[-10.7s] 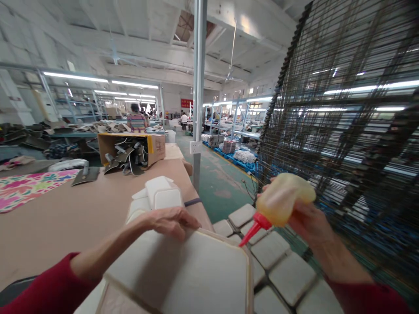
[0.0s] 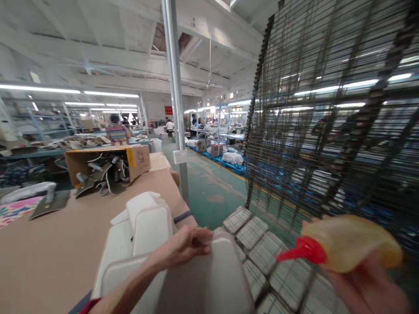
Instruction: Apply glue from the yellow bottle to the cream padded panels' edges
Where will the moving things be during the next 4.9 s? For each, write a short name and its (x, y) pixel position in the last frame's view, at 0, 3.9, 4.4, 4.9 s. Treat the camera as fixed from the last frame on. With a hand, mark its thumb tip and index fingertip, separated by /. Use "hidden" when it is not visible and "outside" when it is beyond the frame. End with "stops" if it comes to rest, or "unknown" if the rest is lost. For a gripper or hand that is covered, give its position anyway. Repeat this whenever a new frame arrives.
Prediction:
yellow glue bottle with red nozzle: (347, 244) hidden hidden (294, 243)
cream padded panel: (200, 283) (178, 293) (184, 285) (188, 281)
left hand: (214, 255)/(213, 253) (204, 232)/(213, 229) (202, 229)/(206, 222) (196, 221)/(198, 219)

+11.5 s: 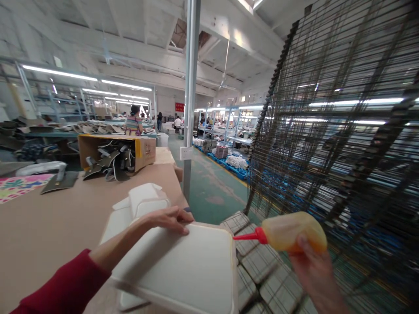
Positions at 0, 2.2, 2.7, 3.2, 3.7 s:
yellow glue bottle with red nozzle: (291, 233) hidden hidden hidden (264, 252)
cream padded panel: (180, 264) (168, 253) (176, 258) (180, 261) (178, 267)
left hand: (190, 236)/(179, 232) (178, 226)/(185, 228) (182, 228)/(190, 227) (183, 227)/(189, 227) (182, 226)/(186, 227)

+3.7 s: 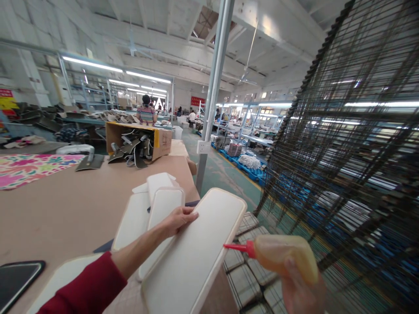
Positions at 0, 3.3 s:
yellow glue bottle with red nozzle: (283, 255) (280, 274)
cream padded panel: (195, 253) (201, 222)
left hand: (201, 215)/(202, 217) (194, 197)/(190, 202)
right hand: (284, 256)/(290, 245) (285, 271)/(282, 261)

